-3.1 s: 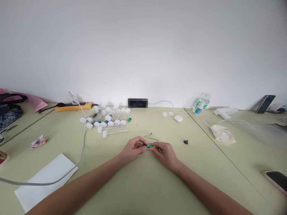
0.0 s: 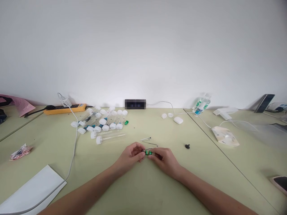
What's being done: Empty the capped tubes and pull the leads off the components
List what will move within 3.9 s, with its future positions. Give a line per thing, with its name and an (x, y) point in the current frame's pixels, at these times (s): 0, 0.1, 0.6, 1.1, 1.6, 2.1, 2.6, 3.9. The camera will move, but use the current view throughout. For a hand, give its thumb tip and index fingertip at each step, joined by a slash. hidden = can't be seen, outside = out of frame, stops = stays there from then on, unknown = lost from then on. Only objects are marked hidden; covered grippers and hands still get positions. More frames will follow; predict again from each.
right hand: (150, 155)/(150, 159) (150, 155)/(150, 159) (151, 156)/(152, 161) (150, 156)/(155, 163) (151, 156)/(156, 164) (151, 154)/(149, 154) (152, 154)/(148, 152) (152, 154)/(150, 155)

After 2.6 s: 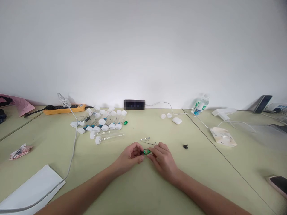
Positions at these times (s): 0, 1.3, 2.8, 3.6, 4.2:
left hand: (146, 156)/(143, 153) (143, 149)/(141, 154) (143, 150)/(141, 154) (146, 156)/(142, 153) (146, 154)/(143, 154)

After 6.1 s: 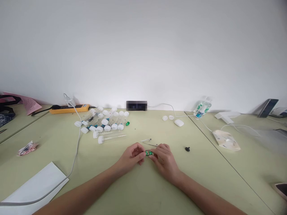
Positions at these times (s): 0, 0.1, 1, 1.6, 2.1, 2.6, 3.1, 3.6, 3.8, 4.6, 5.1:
left hand: (146, 153)/(144, 154) (147, 155)/(144, 153) (145, 153)/(144, 154) (146, 153)/(144, 155) (147, 156)/(144, 155) (145, 152)/(144, 155) (147, 159)/(145, 154) (145, 151)/(144, 154) (146, 154)/(144, 154) stops

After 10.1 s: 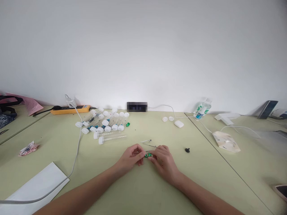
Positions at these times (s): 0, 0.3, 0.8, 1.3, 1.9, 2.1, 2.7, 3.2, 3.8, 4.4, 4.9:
left hand: (146, 153)/(144, 155) (146, 155)/(144, 155) (147, 157)/(144, 155) (146, 154)/(144, 156) (147, 159)/(144, 156) (145, 153)/(144, 156) (145, 153)/(144, 155) (147, 157)/(144, 156) (146, 154)/(144, 155) (145, 152)/(144, 155) (147, 160)/(144, 155)

